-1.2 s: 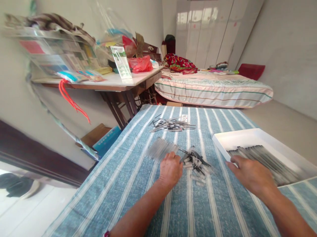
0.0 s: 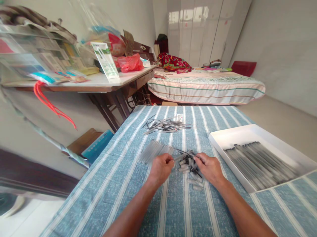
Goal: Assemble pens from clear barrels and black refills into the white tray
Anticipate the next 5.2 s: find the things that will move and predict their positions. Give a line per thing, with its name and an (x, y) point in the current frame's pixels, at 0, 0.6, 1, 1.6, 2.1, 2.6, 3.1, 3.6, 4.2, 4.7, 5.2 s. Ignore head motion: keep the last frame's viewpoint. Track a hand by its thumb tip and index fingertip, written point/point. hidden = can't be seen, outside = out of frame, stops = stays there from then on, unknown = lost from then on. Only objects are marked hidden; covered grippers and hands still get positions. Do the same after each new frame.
clear pen barrel: (174, 159) (172, 154) (183, 157) (185, 157) (184, 156) (182, 156) (182, 156) (181, 156) (181, 156) (181, 157) (179, 155)
left hand: (173, 162)/(174, 165) (167, 157)/(167, 157) (174, 159)/(174, 159) (176, 157)/(176, 154) (173, 155)/(173, 154) (174, 155)/(174, 155) (174, 155)/(173, 155) (174, 155)/(173, 155) (174, 155)/(174, 156) (174, 155)/(174, 157) (171, 153)/(170, 155)
right hand: (195, 157)/(195, 159) (202, 155)/(205, 161) (202, 152)/(202, 161) (197, 159)/(199, 165) (196, 160)/(197, 162) (197, 155)/(196, 164) (196, 156)/(195, 165) (194, 160)/(194, 162) (196, 155)/(194, 163) (194, 157)/(194, 163) (196, 162)/(195, 160)

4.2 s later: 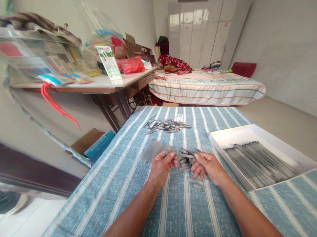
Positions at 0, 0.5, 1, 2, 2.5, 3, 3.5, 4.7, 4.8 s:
clear pen barrel: (182, 155) (181, 156) (179, 154) (166, 157) (169, 166) (171, 169) (170, 171) (170, 175) (170, 175)
left hand: (174, 154)/(174, 155) (174, 154)/(174, 155) (171, 152)/(171, 154) (165, 148)/(165, 151) (171, 154)/(171, 158) (173, 156)/(173, 161) (176, 158)/(175, 163) (178, 161)/(176, 167) (178, 161)/(176, 168)
right hand: (196, 154)/(194, 162) (194, 156)/(194, 162) (196, 161)/(195, 159) (206, 158)/(208, 160) (208, 169)/(209, 170) (210, 167)/(212, 168) (208, 168)/(211, 170) (208, 167)/(211, 167) (210, 167)/(211, 167)

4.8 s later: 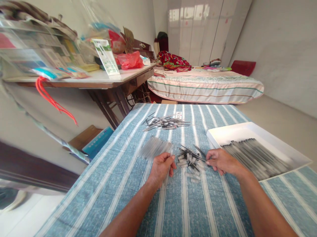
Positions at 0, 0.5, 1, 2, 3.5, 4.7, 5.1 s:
clear pen barrel: (167, 170) (168, 169) (169, 169) (170, 166) (166, 151) (175, 154) (175, 154)
black pen refill: hidden hidden hidden (200, 157) (191, 160) hidden hidden
left hand: (176, 156)/(174, 164) (177, 157)/(174, 163) (176, 156)/(174, 163) (172, 153)/(174, 157) (160, 148)/(160, 149) (168, 153)/(167, 152) (168, 152)/(167, 153)
right hand: (207, 163)/(208, 163) (213, 166)/(212, 164) (212, 166)/(212, 166) (205, 161)/(207, 161) (202, 165)/(204, 169) (191, 156)/(190, 155) (189, 158)/(189, 155)

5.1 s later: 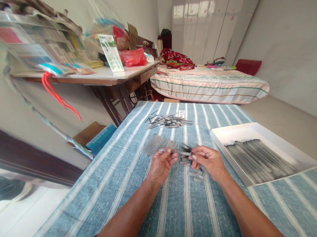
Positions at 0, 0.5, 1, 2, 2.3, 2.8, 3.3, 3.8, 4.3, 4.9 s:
left hand: (171, 150)/(170, 151) (171, 151)/(170, 150) (173, 152)/(172, 151) (174, 152)/(172, 151) (174, 153)/(172, 151) (174, 152)/(172, 151) (175, 153)/(174, 152) (176, 154)/(176, 152) (177, 153)/(176, 151) (169, 148)/(169, 148)
right hand: (192, 156)/(192, 153) (193, 155)/(192, 160) (194, 153)/(195, 165) (193, 155)/(196, 163) (193, 156)/(194, 161) (193, 156)/(194, 160) (194, 156)/(196, 163) (195, 152)/(198, 163) (196, 155)/(198, 162) (199, 150)/(197, 161)

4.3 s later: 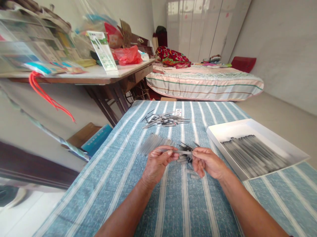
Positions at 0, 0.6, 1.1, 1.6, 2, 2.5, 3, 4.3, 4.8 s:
clear pen barrel: (179, 152) (172, 153) (167, 164) (171, 170) (171, 171) (176, 167) (178, 167) (191, 161) (272, 154)
small clear pen cap: hidden hidden hidden (198, 152) (195, 155) (190, 160) (187, 163) (200, 156) hidden
left hand: (173, 152)/(173, 150) (166, 147)/(166, 147) (170, 149)/(174, 153) (178, 156)/(184, 161) (181, 160)/(186, 166) (185, 167)/(187, 174) (185, 169)/(184, 176) (185, 168)/(184, 173) (185, 164)/(184, 165)
right hand: (192, 153)/(194, 160) (195, 148)/(193, 159) (199, 154)/(199, 154) (195, 157)/(197, 160) (197, 154)/(200, 155) (192, 159)/(193, 158) (189, 162)/(190, 162) (201, 160)/(201, 161) (269, 151)/(268, 153)

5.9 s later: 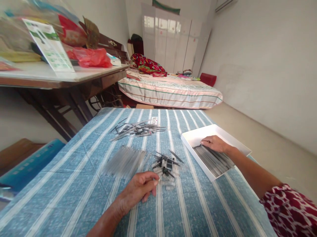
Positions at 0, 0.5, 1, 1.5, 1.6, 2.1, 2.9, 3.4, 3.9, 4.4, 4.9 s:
clear pen barrel: hidden hidden hidden hidden hidden hidden (151, 166) (152, 163) (153, 163) (154, 174) (158, 165)
black pen refill: hidden hidden hidden hidden hidden hidden (177, 162) (177, 157) (182, 157) (178, 163) (177, 159)
left hand: (159, 181)/(159, 182) (159, 180)/(160, 181) (159, 181)/(159, 182) (159, 181)/(159, 182) (159, 182)/(160, 183) (143, 168)/(143, 166) (152, 174)/(148, 176) (154, 167)/(152, 175) (152, 168)/(154, 172) (154, 179)/(151, 187) (160, 170)/(162, 170)
right hand: (202, 142)/(203, 146) (208, 140)/(206, 142) (212, 153)/(211, 151) (213, 153)/(212, 152) (213, 154)/(213, 152) (178, 161)/(177, 164) (176, 164)/(174, 165) (181, 158)/(181, 157) (190, 156)/(190, 158) (183, 161)/(184, 165) (179, 159)/(177, 160)

